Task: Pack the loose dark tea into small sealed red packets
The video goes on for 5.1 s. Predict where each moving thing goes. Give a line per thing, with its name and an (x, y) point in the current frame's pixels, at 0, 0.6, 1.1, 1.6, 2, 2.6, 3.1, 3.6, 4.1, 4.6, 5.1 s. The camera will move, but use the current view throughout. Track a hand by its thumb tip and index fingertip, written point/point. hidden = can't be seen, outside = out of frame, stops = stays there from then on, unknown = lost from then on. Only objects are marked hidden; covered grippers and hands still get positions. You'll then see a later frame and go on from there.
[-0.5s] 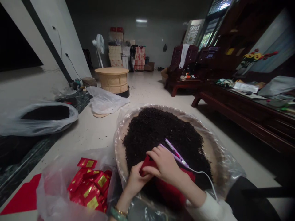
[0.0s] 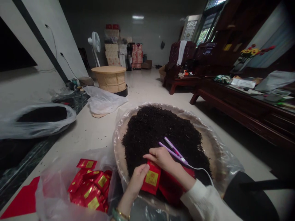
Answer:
red foil tea packet with gold label: (152, 178) (148, 173) (150, 177) (150, 180) (150, 180) (149, 181) (149, 181) (148, 177) (151, 181) (135, 161) hidden
purple handheld heat sealer: (174, 152) (171, 151) (160, 161) (157, 162) (157, 163) (157, 163) (157, 163) (170, 151) (174, 154) stops
left hand: (150, 165)/(155, 167) (156, 171)/(153, 165) (158, 174)/(155, 167) (158, 173)/(155, 169) (149, 159)/(150, 157) (149, 160)/(150, 157) (149, 160)/(150, 157) (151, 161)/(150, 161) (152, 161)/(152, 165) (143, 163)/(146, 161) (177, 197)/(179, 192)
right hand: (141, 156)/(152, 162) (167, 149)/(169, 142) (156, 165)/(154, 158) (153, 163)/(153, 164) (153, 164)/(152, 164) (153, 165)/(151, 163) (153, 165)/(152, 164) (166, 152)/(164, 147) (151, 162)/(153, 169) (155, 146)/(149, 146) (171, 163)/(165, 162)

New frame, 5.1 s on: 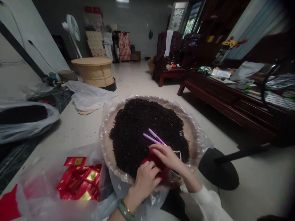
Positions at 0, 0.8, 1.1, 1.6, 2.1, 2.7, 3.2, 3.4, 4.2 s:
red foil tea packet with gold label: hidden (144, 156) (135, 166) (133, 172) (133, 157) (137, 158) (133, 156) (132, 155) (114, 149)
left hand: (159, 177)/(161, 173) (146, 160)/(149, 160) (135, 157)/(140, 158) (129, 157)/(134, 160) (130, 154)/(134, 154) (133, 154)/(139, 152) (130, 159)/(133, 148) (129, 160)/(132, 147) (116, 150)/(110, 145)
right hand: (153, 149)/(149, 149) (147, 167)/(143, 162) (140, 157)/(131, 149) (135, 159)/(132, 162) (133, 159)/(134, 163) (131, 162)/(133, 168) (131, 147)/(124, 159) (127, 149)/(122, 157) (121, 171)/(119, 153)

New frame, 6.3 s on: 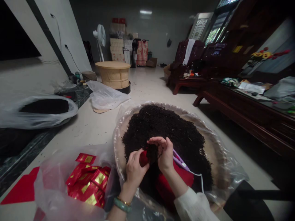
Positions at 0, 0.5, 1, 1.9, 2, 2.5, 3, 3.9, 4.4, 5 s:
red foil tea packet with gold label: (145, 158) (142, 157) (141, 158) (141, 162) (143, 162) (148, 164) (151, 156) (146, 171) (147, 171) (146, 167)
handful of dark tea leaves: (153, 152) (145, 152) hidden hidden hidden hidden hidden hidden hidden hidden
left hand: (143, 161)/(143, 149) (142, 159)/(139, 148) (142, 161)/(139, 149) (143, 162)/(138, 148) (143, 163)/(139, 148) (151, 172)/(147, 164) (134, 162)/(141, 152) (148, 173)/(144, 159) (149, 175)/(146, 160) (145, 168)/(143, 155)
right hand: (166, 136)/(154, 140) (166, 138)/(157, 137) (143, 156)/(141, 152) (152, 158)/(148, 148) (146, 164)/(144, 153) (153, 152)/(151, 148) (158, 147)/(157, 145) (159, 177)/(152, 178) (157, 175)/(151, 175) (153, 168)/(151, 171)

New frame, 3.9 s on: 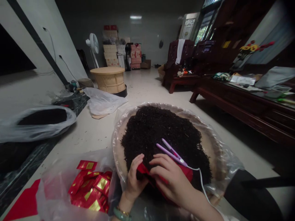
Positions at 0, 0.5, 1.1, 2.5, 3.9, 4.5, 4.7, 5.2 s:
red foil tea packet with gold label: (143, 170) (145, 170) (144, 167) (151, 178) (145, 173) (144, 172) (144, 172) (143, 169)
left hand: (147, 172)/(142, 159) (148, 174)/(144, 160) (145, 169)/(142, 156) (158, 184)/(153, 170) (151, 173)/(148, 163) (140, 179)/(144, 161) (145, 180)/(144, 159) (145, 175)/(143, 156)
right hand: (155, 174)/(148, 176) (154, 173)/(149, 174) (151, 167)/(150, 171) (142, 157)/(154, 164) (160, 157)/(159, 153) (158, 164)/(154, 165) (158, 159)/(156, 159) (146, 163)/(146, 162)

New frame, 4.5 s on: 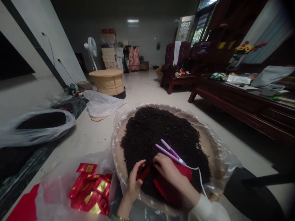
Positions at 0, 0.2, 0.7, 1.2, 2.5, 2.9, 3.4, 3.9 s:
left hand: (140, 179)/(143, 162) (145, 181)/(144, 160) (145, 175)/(142, 157) (144, 170)/(141, 157) (139, 166)/(140, 155) (137, 163)/(140, 154) (137, 165)/(140, 155) (153, 175)/(149, 162)
right hand: (157, 164)/(153, 165) (157, 160)/(156, 160) (145, 163)/(145, 163) (153, 170)/(146, 171) (150, 162)/(143, 166) (152, 166)/(145, 161) (146, 171)/(148, 166) (150, 169)/(151, 169)

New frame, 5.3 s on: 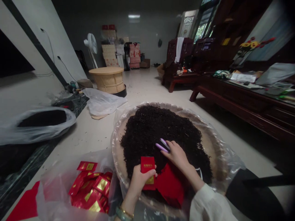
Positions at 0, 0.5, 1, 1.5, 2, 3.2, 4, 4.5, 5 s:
red foil tea packet with gold label: (148, 173) (151, 181) (151, 180) (151, 180) (150, 182) (151, 182) (152, 173) (154, 176) (153, 184)
purple handheld heat sealer: (170, 152) (158, 163) (158, 162) (159, 163) (159, 164) (159, 164) (165, 154) (172, 155) (172, 155)
left hand: (155, 169)/(154, 166) (160, 176)/(156, 173) (159, 174)/(154, 167) (148, 159)/(150, 156) (148, 158)/(150, 157) (148, 159)/(150, 158) (155, 165)/(150, 158) (154, 162)/(151, 159) (151, 163)/(153, 170)
right hand: (164, 150)/(164, 142) (151, 166)/(150, 165) (151, 164)/(150, 163) (150, 163)/(151, 166) (150, 164)/(152, 167) (149, 165)/(153, 168) (157, 157)/(155, 150) (153, 159)/(154, 163) (154, 166)/(158, 172)

